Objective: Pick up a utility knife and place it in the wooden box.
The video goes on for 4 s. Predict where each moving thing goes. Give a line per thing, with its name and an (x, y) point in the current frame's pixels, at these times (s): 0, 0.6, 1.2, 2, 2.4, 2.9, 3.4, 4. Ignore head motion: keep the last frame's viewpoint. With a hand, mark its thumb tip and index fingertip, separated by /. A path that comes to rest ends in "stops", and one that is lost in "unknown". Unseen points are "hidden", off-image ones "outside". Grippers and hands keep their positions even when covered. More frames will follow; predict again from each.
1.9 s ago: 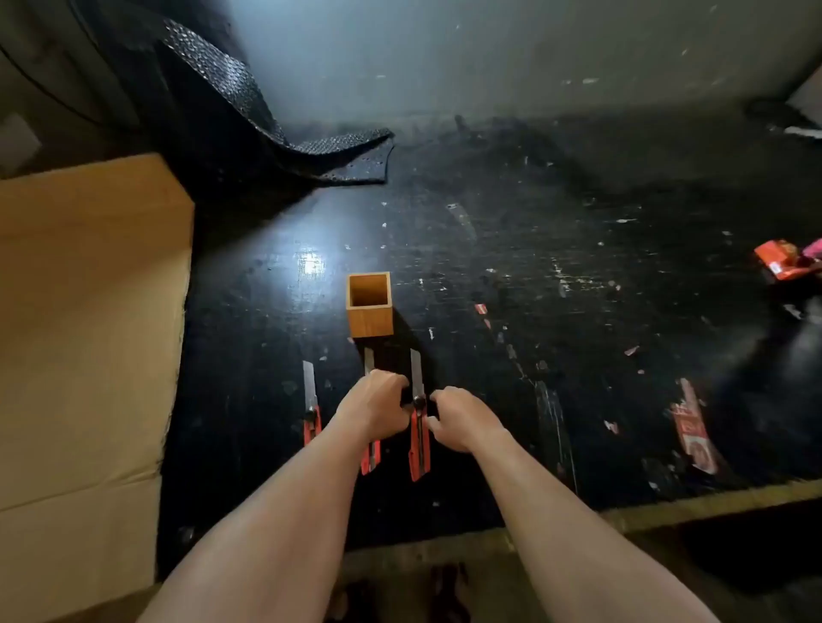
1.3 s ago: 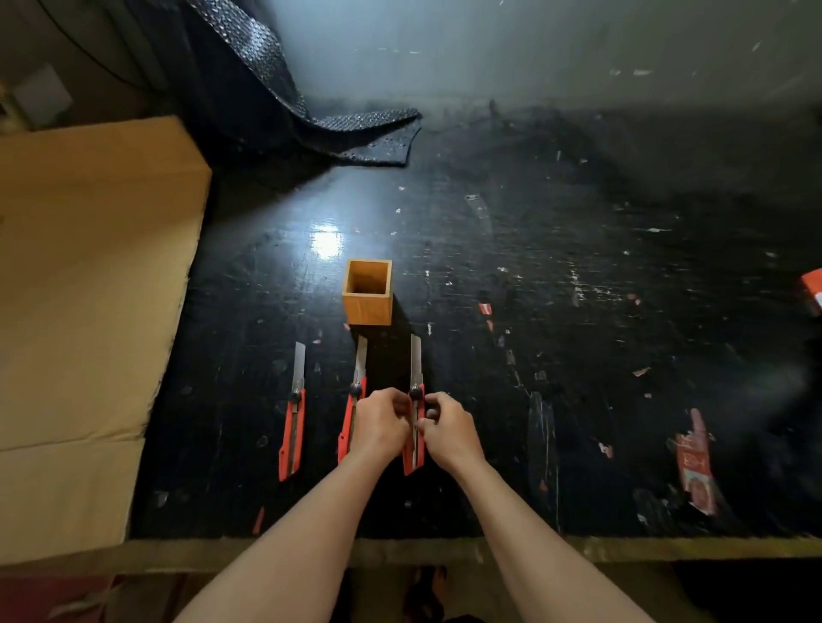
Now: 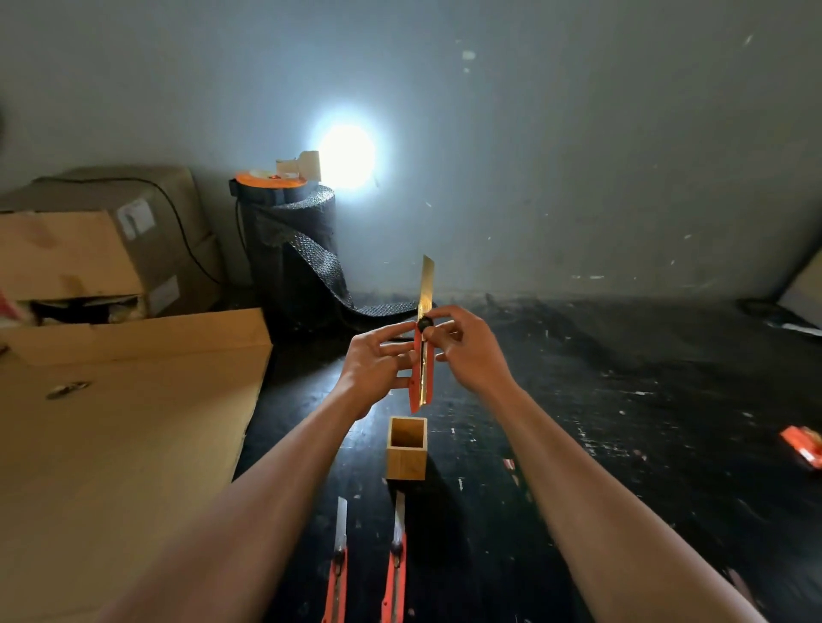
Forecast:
red utility knife: (423, 353) (423, 335) (420, 322) (417, 314) (418, 313) (419, 317) (417, 336) (417, 395)
left hand: (410, 365)/(417, 331) (415, 334)/(419, 305) (409, 325)/(413, 295) (407, 316)/(408, 285) (410, 315)/(411, 285) (409, 318)/(412, 288) (408, 338)/(410, 308) (404, 428)/(391, 402)
right hand: (427, 327)/(424, 315) (425, 316)/(422, 308) (421, 338)/(419, 330) (418, 344)/(417, 326) (420, 343)/(420, 330) (415, 343)/(423, 334) (419, 331)/(425, 311) (419, 392)/(422, 388)

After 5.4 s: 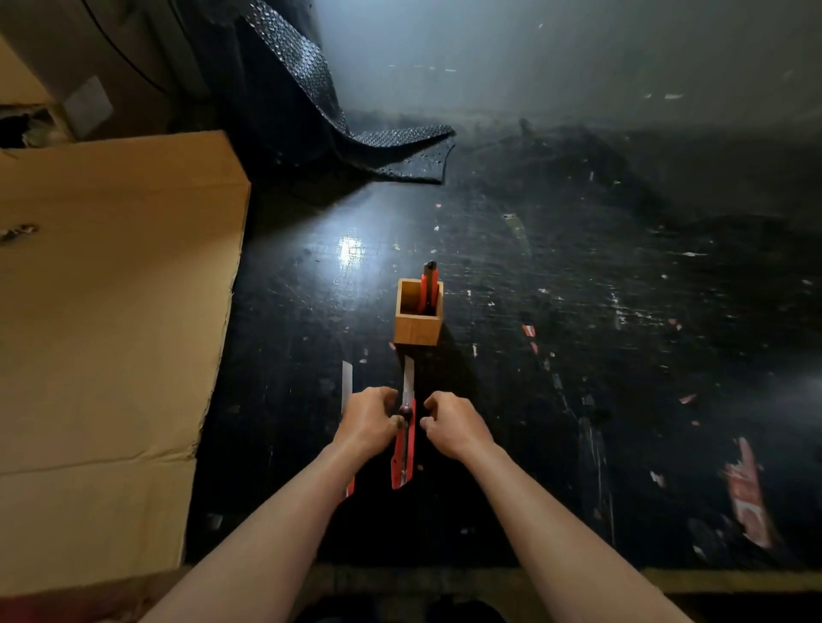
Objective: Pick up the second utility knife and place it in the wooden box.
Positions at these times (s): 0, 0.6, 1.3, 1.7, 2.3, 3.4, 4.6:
red utility knife: (405, 437) (410, 433) (436, 271) (465, 210) (462, 178) (471, 169) (437, 240)
left hand: (402, 418)/(404, 397) (405, 433)/(408, 408) (415, 295)/(428, 241) (443, 237)/(456, 175) (444, 202)/(447, 143) (449, 194)/(452, 136) (413, 265)/(404, 240)
right hand: (422, 418)/(423, 401) (417, 433)/(416, 414) (446, 257)/(452, 225) (464, 183)/(460, 169) (462, 223)/(458, 209) (455, 222)/(465, 199) (440, 224)/(443, 204)

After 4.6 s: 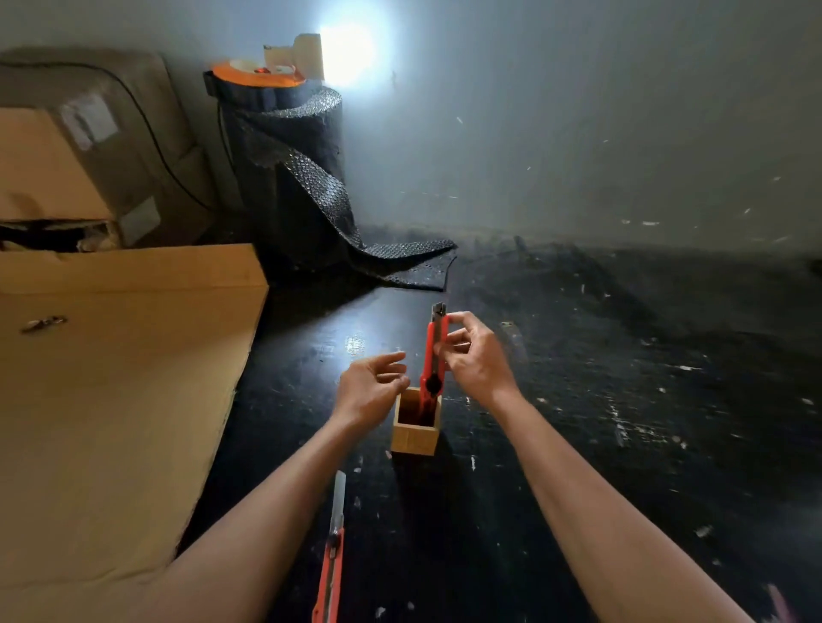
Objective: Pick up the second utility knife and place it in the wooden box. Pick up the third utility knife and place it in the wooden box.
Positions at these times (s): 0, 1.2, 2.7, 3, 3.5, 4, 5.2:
red utility knife: (434, 360) (406, 400) stops
red utility knife: (330, 565) (330, 565) (352, 515) (390, 434) (429, 365) (439, 347) (441, 334)
left hand: (412, 379)/(404, 353) (393, 420)/(382, 398) (348, 509)/(354, 485) (379, 441)/(389, 403) (411, 382)/(429, 339) (414, 364)/(435, 321) (432, 347)/(437, 309)
right hand: (438, 343)/(440, 325) (409, 380)/(413, 374) (358, 517)/(359, 498) (402, 440)/(402, 420) (441, 332)/(437, 303) (447, 326)/(441, 308) (444, 383)/(435, 356)

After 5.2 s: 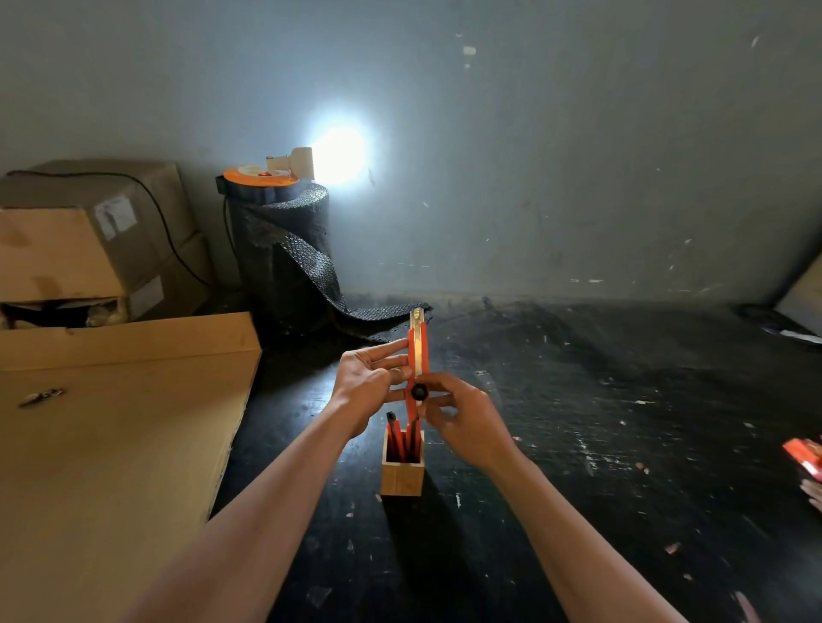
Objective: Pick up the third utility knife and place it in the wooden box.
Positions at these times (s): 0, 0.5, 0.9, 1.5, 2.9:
red utility knife: (417, 364) (418, 356) (419, 356) (418, 363) (411, 441)
left hand: (411, 376)/(414, 345) (409, 370)/(412, 338) (410, 369)/(415, 337) (407, 377)/(410, 344) (394, 459)/(386, 436)
right hand: (423, 405)/(414, 383) (416, 388)/(419, 376) (419, 388)/(421, 375) (415, 394)/(425, 387) (419, 430)/(417, 429)

